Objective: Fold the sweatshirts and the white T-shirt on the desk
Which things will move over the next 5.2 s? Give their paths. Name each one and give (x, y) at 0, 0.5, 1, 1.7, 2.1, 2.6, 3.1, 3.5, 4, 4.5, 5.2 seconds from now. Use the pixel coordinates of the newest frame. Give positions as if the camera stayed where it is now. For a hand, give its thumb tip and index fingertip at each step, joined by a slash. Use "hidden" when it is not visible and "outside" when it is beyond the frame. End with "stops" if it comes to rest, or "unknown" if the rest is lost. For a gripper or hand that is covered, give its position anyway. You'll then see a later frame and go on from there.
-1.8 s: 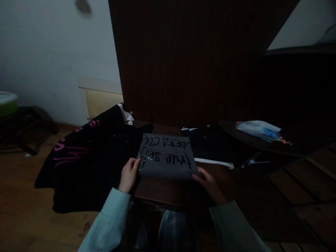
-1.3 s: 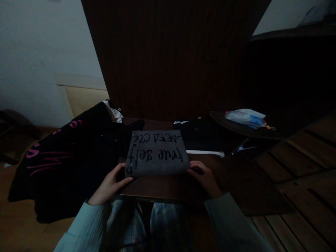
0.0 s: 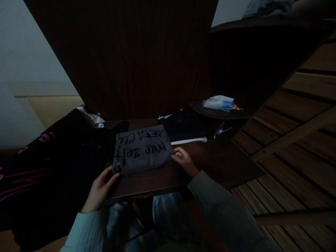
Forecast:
left hand: (120, 174)/(118, 167) (117, 171)/(114, 168) (122, 175)/(119, 169) (122, 174)/(120, 168) (122, 174)/(120, 169) (122, 174)/(120, 168) (120, 174)/(118, 169) (116, 171)/(118, 169) (118, 170)/(117, 170) (118, 170)/(117, 172) (119, 170)/(115, 178)
right hand: (171, 156)/(173, 154) (172, 156)/(176, 156) (170, 158)/(170, 154) (170, 161)/(167, 149) (170, 161)/(167, 154) (171, 162)/(167, 156) (170, 160)/(167, 156) (171, 159)/(169, 157) (173, 156)/(172, 155) (174, 157)/(175, 159) (172, 155)/(179, 161)

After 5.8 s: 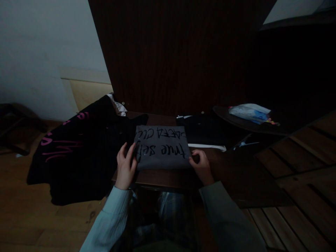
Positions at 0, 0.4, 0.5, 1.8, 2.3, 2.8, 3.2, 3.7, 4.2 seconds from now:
gray printed T-shirt: (161, 147) (161, 147) (161, 147) (161, 148) (159, 167) (165, 147) (150, 164) (156, 175) (156, 176)
left hand: (133, 158)/(134, 145) (136, 159)/(142, 151) (138, 158)/(142, 151) (148, 167)/(142, 150) (157, 189)/(164, 178) (145, 144)/(139, 140) (130, 150)/(132, 150) (126, 174)/(129, 169) (122, 176)/(120, 169)
right hand: (191, 157)/(192, 157) (190, 161)/(179, 154) (190, 160)/(180, 154) (187, 157)/(191, 149) (177, 203)/(182, 186) (203, 191)/(200, 182) (193, 191)/(187, 188) (182, 191)/(174, 187) (180, 166)/(180, 157)

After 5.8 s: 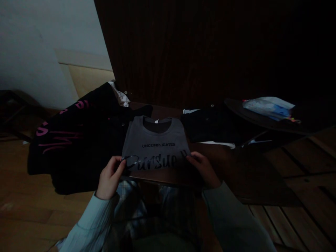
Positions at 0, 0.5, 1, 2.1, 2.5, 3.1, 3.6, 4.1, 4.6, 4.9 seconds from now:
gray printed T-shirt: (156, 146) (156, 147) (156, 148) (159, 157) (159, 156) stops
left hand: (126, 161)/(125, 163) (123, 166)/(121, 166) (127, 159)/(126, 157) (131, 142)/(129, 135) (137, 120)/(136, 121) (135, 124)/(134, 127) (137, 124)/(133, 128) (138, 126)/(131, 125) (134, 121)/(131, 124) (137, 125)/(132, 125)
right hand: (186, 157)/(187, 160) (190, 157)/(190, 161) (186, 155)/(184, 158) (191, 141)/(192, 141) (179, 123)/(181, 121) (177, 128)/(179, 127) (178, 126)/(178, 125) (178, 127)/(180, 124) (179, 125)/(178, 125) (178, 126)/(178, 126)

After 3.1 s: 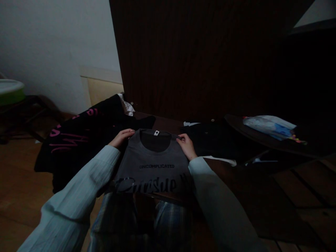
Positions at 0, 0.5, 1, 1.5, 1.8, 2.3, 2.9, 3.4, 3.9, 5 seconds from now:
left hand: (136, 133)/(135, 135) (138, 133)/(134, 136) (138, 135)/(133, 133) (136, 130)/(133, 132) (137, 133)/(134, 133) (139, 135)/(133, 134) (138, 135)/(133, 133) (136, 133)/(132, 131) (130, 137)/(125, 133) (127, 153)/(127, 148)
right hand: (177, 139)/(178, 138) (178, 137)/(178, 136) (178, 138)/(180, 136) (179, 136)/(178, 136) (178, 137)/(178, 137) (178, 138)/(177, 138) (181, 137)/(183, 137) (180, 138)/(178, 139) (184, 141)/(183, 143) (183, 155)/(186, 159)

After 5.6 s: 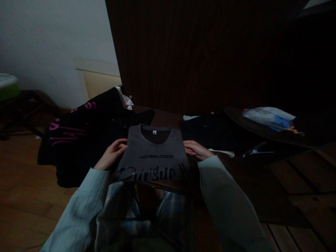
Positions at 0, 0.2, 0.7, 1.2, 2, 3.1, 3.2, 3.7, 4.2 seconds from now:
right hand: (181, 143)/(183, 149) (181, 140)/(184, 148) (180, 143)/(184, 147) (181, 145)/(183, 146) (185, 142)/(189, 144) (184, 141)/(187, 146) (183, 142)/(187, 147) (183, 141)/(185, 148) (181, 140)/(185, 143)

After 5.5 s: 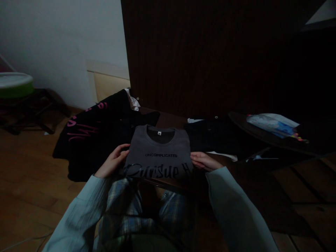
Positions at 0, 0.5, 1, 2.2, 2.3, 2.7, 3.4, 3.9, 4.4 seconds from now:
right hand: (189, 156)/(192, 161) (189, 157)/(190, 158) (193, 152)/(196, 154) (191, 165)/(191, 164) (191, 165)/(191, 165) (190, 165)/(190, 165) (190, 165)/(191, 164) (190, 161)/(192, 165) (190, 162)/(189, 163)

